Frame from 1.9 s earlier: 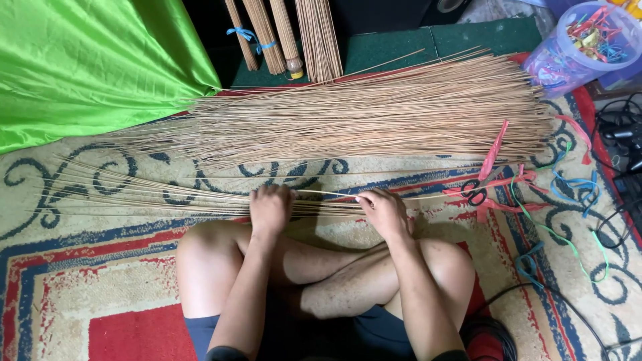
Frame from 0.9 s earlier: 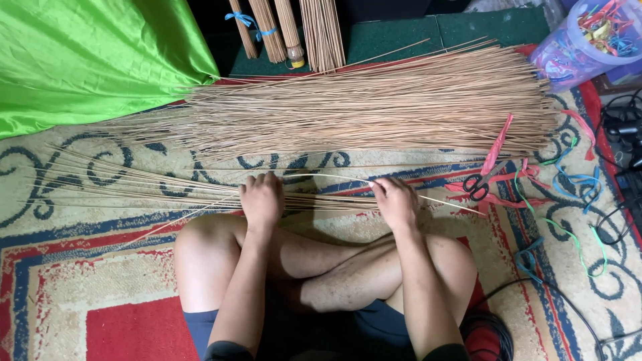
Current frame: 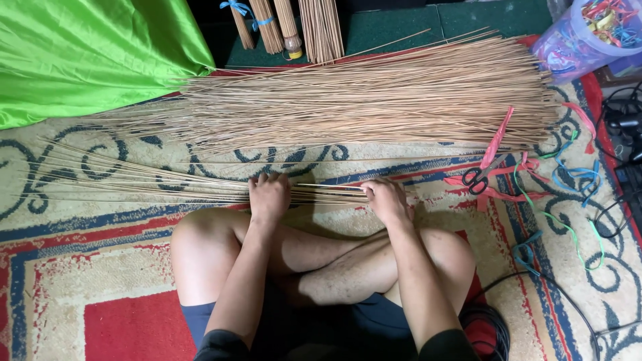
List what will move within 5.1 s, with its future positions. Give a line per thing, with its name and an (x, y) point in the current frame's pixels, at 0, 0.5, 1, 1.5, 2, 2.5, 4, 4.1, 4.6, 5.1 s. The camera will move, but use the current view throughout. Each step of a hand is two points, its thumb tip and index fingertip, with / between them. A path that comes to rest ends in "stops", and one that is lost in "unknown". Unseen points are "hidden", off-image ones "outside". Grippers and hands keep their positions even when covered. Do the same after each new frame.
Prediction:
single thin stick: (286, 161) (286, 161) (286, 161) (285, 171) (283, 167) (265, 177) (244, 178) (244, 177) (282, 182) (297, 174)
left hand: (289, 184)/(284, 184) (288, 188)/(283, 184) (307, 204)/(304, 196) (298, 174)/(295, 169) (277, 174)/(280, 166) (247, 185)/(241, 186) (290, 178)/(284, 179) (288, 182)/(284, 181) (299, 185)/(293, 185) (284, 175)/(279, 179)
right hand: (366, 191)/(361, 189) (368, 212)/(365, 194) (373, 209)/(370, 194) (360, 203)/(361, 188) (366, 179)/(367, 168) (393, 185)/(398, 185) (377, 185)/(388, 190) (365, 194)/(375, 197) (369, 187)/(375, 191) (381, 183)/(384, 186)

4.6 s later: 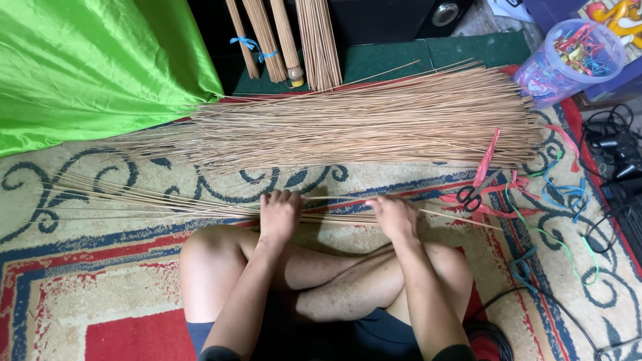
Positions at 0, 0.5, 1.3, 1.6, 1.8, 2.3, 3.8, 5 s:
single thin stick: (286, 198) (301, 190) (305, 193) (309, 193) (313, 200) (335, 193) (294, 199) (253, 204)
left hand: (301, 201)/(296, 202) (287, 192)/(282, 196) (290, 196)/(283, 198) (298, 196)/(275, 203) (308, 203)/(291, 207) (291, 194)/(276, 197) (299, 201)/(291, 200) (294, 207)/(288, 206)
right hand: (368, 203)/(374, 207) (379, 199)/(382, 202) (377, 200)/(379, 208) (383, 197)/(386, 202) (370, 204)/(371, 208) (373, 199)/(375, 203) (365, 203)/(361, 202) (360, 231)/(360, 210)

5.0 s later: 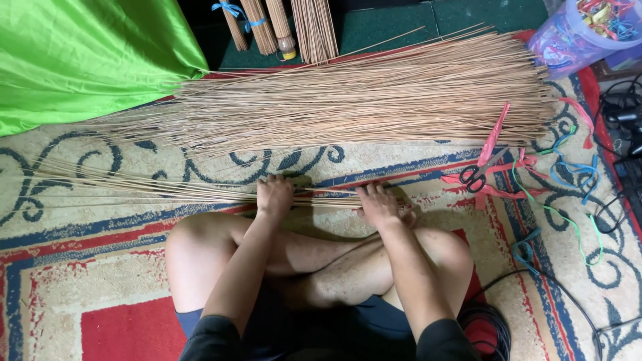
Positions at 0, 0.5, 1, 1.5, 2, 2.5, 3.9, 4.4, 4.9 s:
small bundle of thin sticks: (231, 195) (232, 197) (235, 196) (223, 190) (211, 196) (213, 193) (224, 188) stops
left hand: (290, 190)/(283, 189) (298, 205)/(297, 198) (298, 201)/(295, 197) (289, 196)/(287, 198) (285, 204)/(279, 195) (280, 184)/(271, 180) (299, 189)/(285, 189) (298, 194)/(281, 194) (306, 204)/(296, 190)
right hand: (358, 213)/(358, 192) (373, 205)/(369, 200) (371, 207)/(370, 207) (362, 198)/(369, 195) (401, 169)/(381, 174) (366, 196)/(389, 203) (370, 180)/(377, 197) (355, 192)/(359, 192) (364, 204)/(360, 196)

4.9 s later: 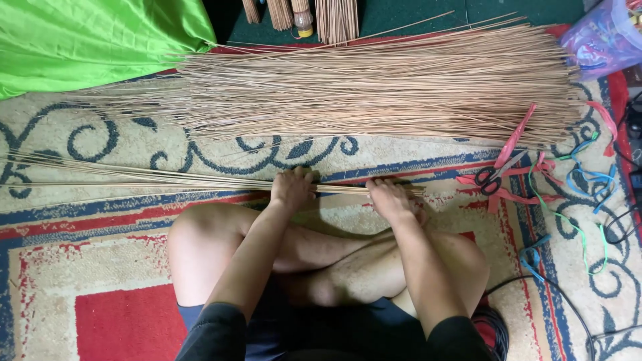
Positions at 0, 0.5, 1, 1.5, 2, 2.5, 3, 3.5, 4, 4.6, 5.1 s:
single thin stick: hidden (277, 149) (272, 155) (285, 167) (285, 167) (286, 167) (282, 170) (242, 180) (236, 178) (234, 177) (245, 178)
left hand: (314, 196)/(303, 180) (302, 175)/(291, 161) (284, 164)/(282, 159) (279, 165)/(283, 159) (259, 167)/(258, 168) (277, 173)/(271, 175) (287, 178)/(278, 178) (321, 194)/(313, 192) (314, 189)/(305, 190) (304, 183)/(298, 185) (307, 183)/(301, 184)
right hand: (373, 200)/(369, 190) (364, 198)/(370, 187) (366, 191)/(369, 181) (367, 190)/(369, 178) (378, 176)/(381, 175) (382, 182)/(382, 180) (395, 184)/(399, 183) (368, 200)/(367, 197) (372, 198)/(372, 195) (379, 196)/(376, 193) (376, 193)/(373, 192)

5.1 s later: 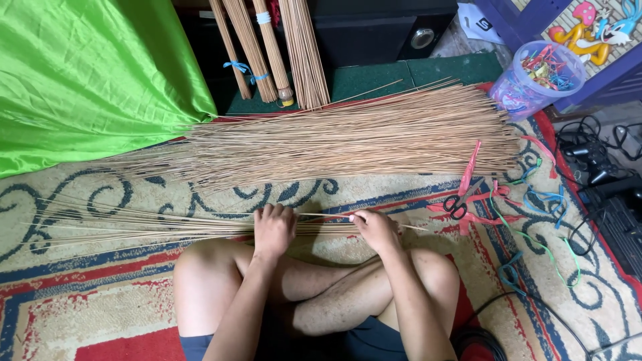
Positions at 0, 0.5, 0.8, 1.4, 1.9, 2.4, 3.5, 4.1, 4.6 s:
single thin stick: (241, 215) (245, 211) (269, 209) (302, 214) (315, 203) (313, 203) (316, 207) (266, 195) (249, 207)
left hand: (294, 216)/(290, 218) (285, 210)/(280, 213) (287, 212)/(282, 213) (297, 215)/(293, 216) (289, 210)/(285, 213) (285, 207)/(280, 212) (291, 211)/(288, 213) (261, 202)/(257, 205) (276, 210)/(269, 212)
right hand: (353, 219)/(352, 219) (358, 215)/(358, 212) (361, 211)/(360, 209) (346, 219)/(343, 218) (355, 208)/(357, 208) (358, 210)/(358, 209) (350, 213)/(349, 211) (365, 208)/(366, 208) (364, 212)/(363, 212)

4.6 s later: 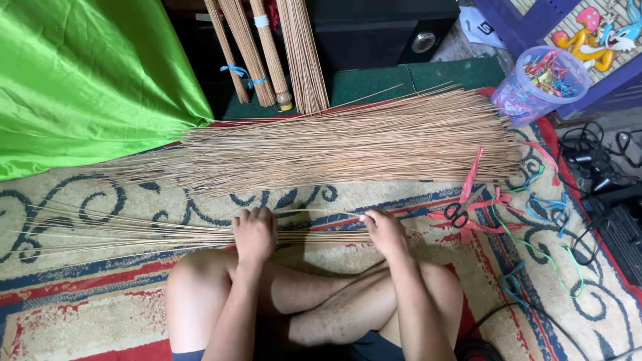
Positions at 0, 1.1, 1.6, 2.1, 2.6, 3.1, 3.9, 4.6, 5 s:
single thin stick: (246, 216) (233, 224) hidden hidden hidden hidden hidden hidden hidden
single thin stick: hidden hidden hidden hidden (258, 194) (239, 224) (247, 221) (294, 227) (292, 220)
left hand: (274, 218)/(267, 220) (284, 223)/(277, 225) (267, 226)/(260, 229) (285, 239)/(281, 234) (277, 212)/(263, 195) (267, 205)/(271, 201) (270, 219)/(273, 220) (290, 230)/(291, 233) (284, 220)/(278, 222)
right hand: (364, 220)/(363, 220) (350, 229)/(352, 237) (346, 238)/(344, 228) (350, 243)/(347, 230) (341, 234)/(346, 225) (342, 229)/(344, 214) (338, 234)/(334, 208) (328, 229)/(325, 226) (334, 221)/(329, 220)

